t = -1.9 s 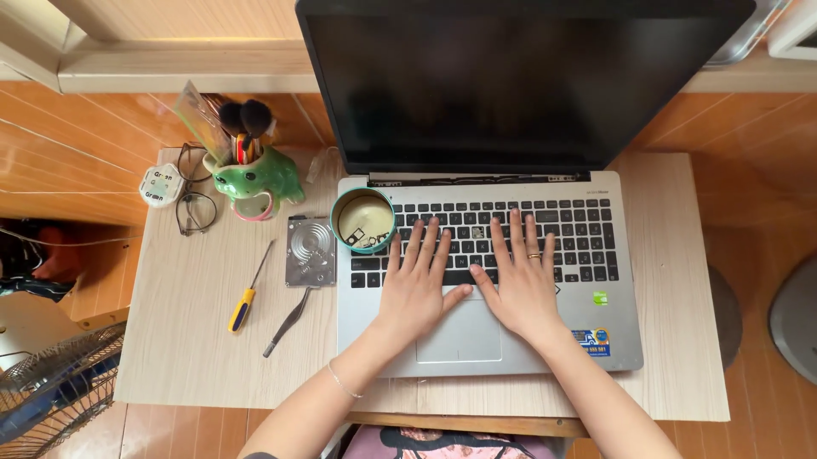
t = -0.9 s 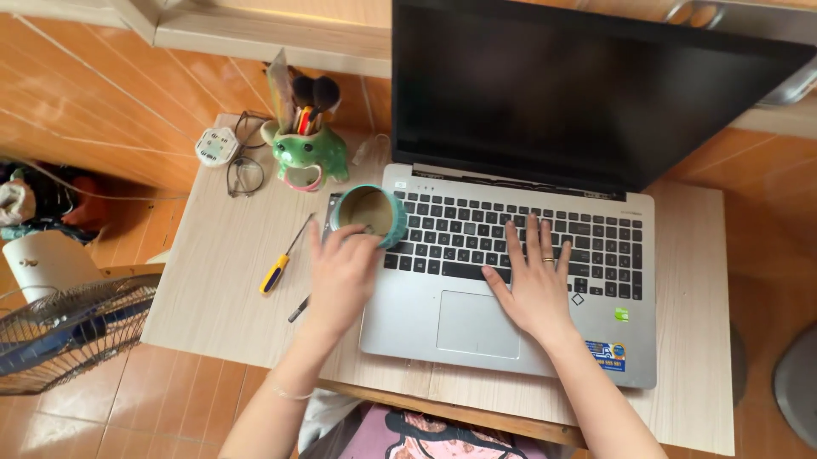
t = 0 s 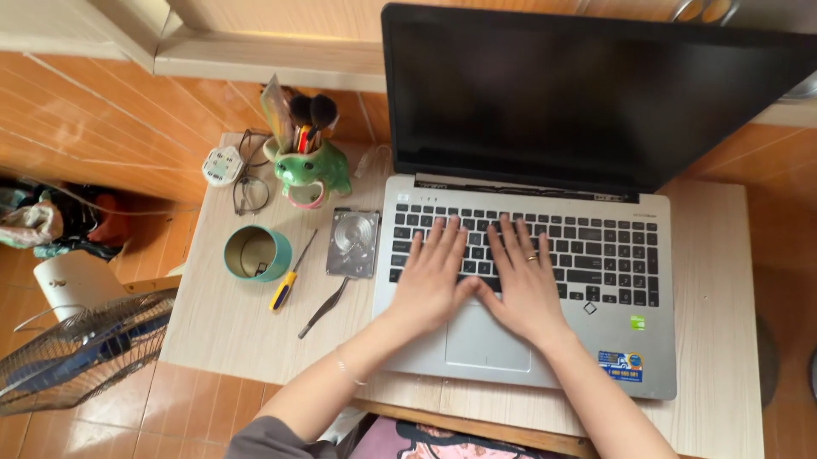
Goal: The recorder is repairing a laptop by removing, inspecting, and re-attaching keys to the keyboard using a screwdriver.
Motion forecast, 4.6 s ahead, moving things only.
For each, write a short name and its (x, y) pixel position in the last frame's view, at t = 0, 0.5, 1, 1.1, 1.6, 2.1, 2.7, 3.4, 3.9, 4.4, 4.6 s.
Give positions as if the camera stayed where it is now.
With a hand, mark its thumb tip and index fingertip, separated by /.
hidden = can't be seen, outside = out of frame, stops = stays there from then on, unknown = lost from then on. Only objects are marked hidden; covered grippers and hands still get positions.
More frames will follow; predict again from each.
left hand: (470, 275)/(453, 227) (489, 272)/(467, 224) (501, 277)/(470, 216) (502, 277)/(471, 215) (554, 280)/(534, 217) (558, 276)/(546, 216) (551, 279)/(541, 221) (522, 281)/(509, 223) (488, 282)/(473, 228) (464, 280)/(440, 228) (466, 283)/(444, 231)
right hand: (474, 278)/(495, 226) (485, 278)/(495, 226) (519, 268)/(549, 224) (520, 268)/(551, 223) (592, 262)/(613, 222) (588, 264)/(602, 224) (594, 264)/(597, 225) (591, 260)/(585, 231) (641, 272)/(667, 237) (632, 283)/(659, 251) (611, 308)/(626, 290)

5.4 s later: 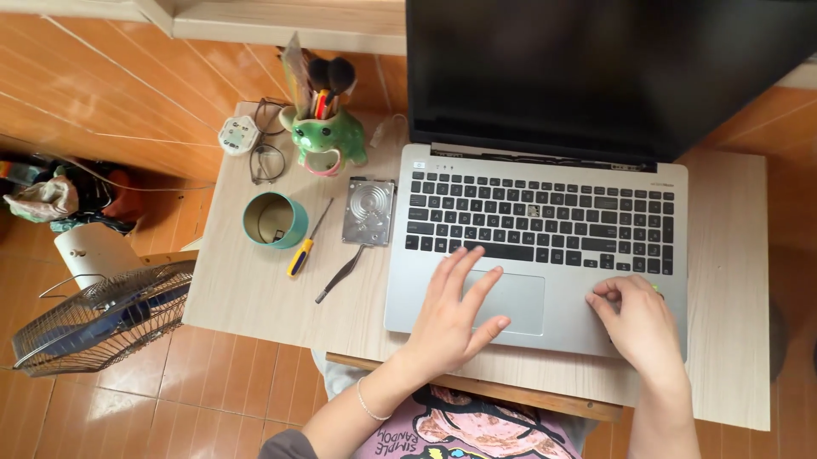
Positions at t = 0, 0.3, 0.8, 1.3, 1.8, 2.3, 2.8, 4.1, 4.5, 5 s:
teal round tin: (274, 221) (274, 221) (274, 221) (274, 221) (405, 270) (523, 323) (531, 312) (516, 325) (272, 238) (238, 238)
black square key frame: (592, 295) (563, 300) (443, 299) hidden hidden hidden hidden hidden hidden hidden
left hand: (505, 321)/(495, 269) (500, 330)/(497, 290) (426, 303)/(425, 295) (283, 222)/(248, 200) (399, 314)/(399, 257) (478, 362)/(510, 334) (508, 347)/(514, 329) (500, 367)/(540, 325) (316, 261)/(241, 217) (286, 256)/(211, 232)
right hand: (592, 298)/(600, 295) (563, 306)/(568, 299) (457, 299)/(449, 290) (509, 300)/(503, 292) (505, 329)/(510, 305) (529, 359)/(558, 306) (539, 351)/(569, 301) (534, 366)/(551, 305) (664, 316)/(689, 301) (661, 313)/(689, 306)

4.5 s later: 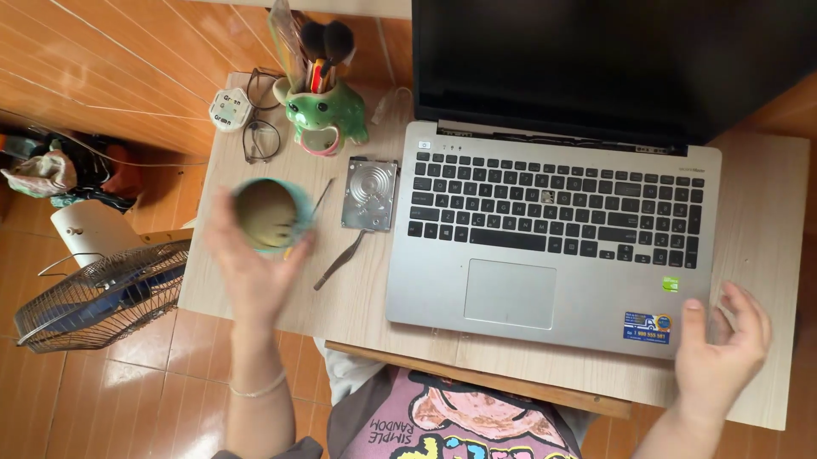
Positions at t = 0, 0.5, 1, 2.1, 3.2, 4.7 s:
teal round tin: (271, 215) (237, 214) stops
yellow-handled screwdriver: (313, 214) (313, 214) (313, 214) (330, 236) (362, 252) hidden
curved metal tweezers: (341, 260) (341, 260) (341, 260) (343, 248) (319, 221) (319, 221)
silver laptop: (559, 166) (559, 166) (560, 170) (548, 172) (535, 176) (538, 174)
left hand: (318, 241)/(236, 193) (286, 235)/(207, 209) (438, 290)/(400, 238) (346, 253)/(331, 230) (374, 248)/(372, 225) (608, 288)/(606, 287)
right hand: (688, 307)/(717, 292) (683, 303)/(714, 297) (686, 292)/(692, 297) (693, 295)/(700, 282) (697, 321)/(679, 278) (617, 281)/(617, 268)

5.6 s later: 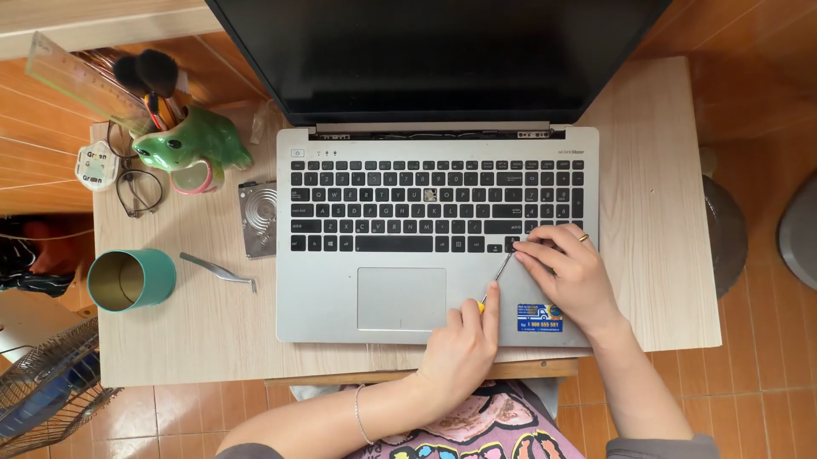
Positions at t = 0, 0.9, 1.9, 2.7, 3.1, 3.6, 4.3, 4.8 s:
yellow-handled screwdriver: (490, 291) (472, 285) (404, 278) (392, 286) (470, 288) (500, 264) (473, 287) (474, 289)
black keycap: hidden hidden (500, 274) (433, 277) stops
left hand: (475, 333)/(488, 284) (455, 323)/(472, 275) (395, 307)/(405, 276) (383, 305)/(390, 276) (458, 312)/(476, 285) (477, 295)/(476, 286) (454, 316)/(476, 281) (454, 317)/(479, 283)
right hand: (521, 255)/(521, 244) (522, 246)/(525, 241) (508, 274)/(503, 274) (524, 259)/(522, 247) (529, 271)/(522, 257) (527, 266)/(521, 257) (520, 265)/(521, 257) (517, 264)/(523, 257)

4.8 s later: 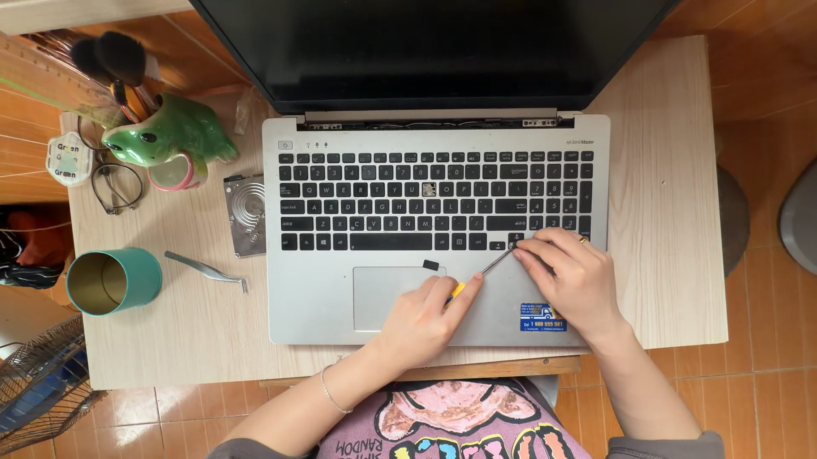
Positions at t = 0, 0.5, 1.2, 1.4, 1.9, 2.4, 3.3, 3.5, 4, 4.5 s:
yellow-handled screwdriver: (472, 279) (473, 277) (469, 280) (462, 278) (465, 274) (341, 289) (332, 307) (301, 298) (283, 305) (338, 309)
black keycap: (430, 265) (430, 265) (430, 265) (430, 265) (430, 265) (430, 265) (430, 265) (433, 266) (448, 272) (449, 274)
small black key hinge clip: hidden hidden hidden (516, 246) (521, 238) (472, 269) (442, 266) (446, 269) (457, 275) (473, 277)
left hand: (452, 308)/(478, 273) (455, 307)/(480, 272) (451, 307)/(477, 274) (449, 306)/(472, 270) (452, 298)/(470, 269) (344, 306)/(346, 282) (337, 316)/(336, 291) (311, 307)/(303, 287) (293, 311)/(285, 294) (342, 316)/(340, 297)
right hand: (518, 252)/(524, 245) (520, 252)/(527, 241) (526, 249)/(521, 240) (530, 245)/(524, 238) (537, 241)/(523, 239) (481, 267)/(475, 260) (452, 269)/(451, 253) (427, 284)/(430, 258) (447, 290)/(450, 269) (472, 286)/(470, 269)

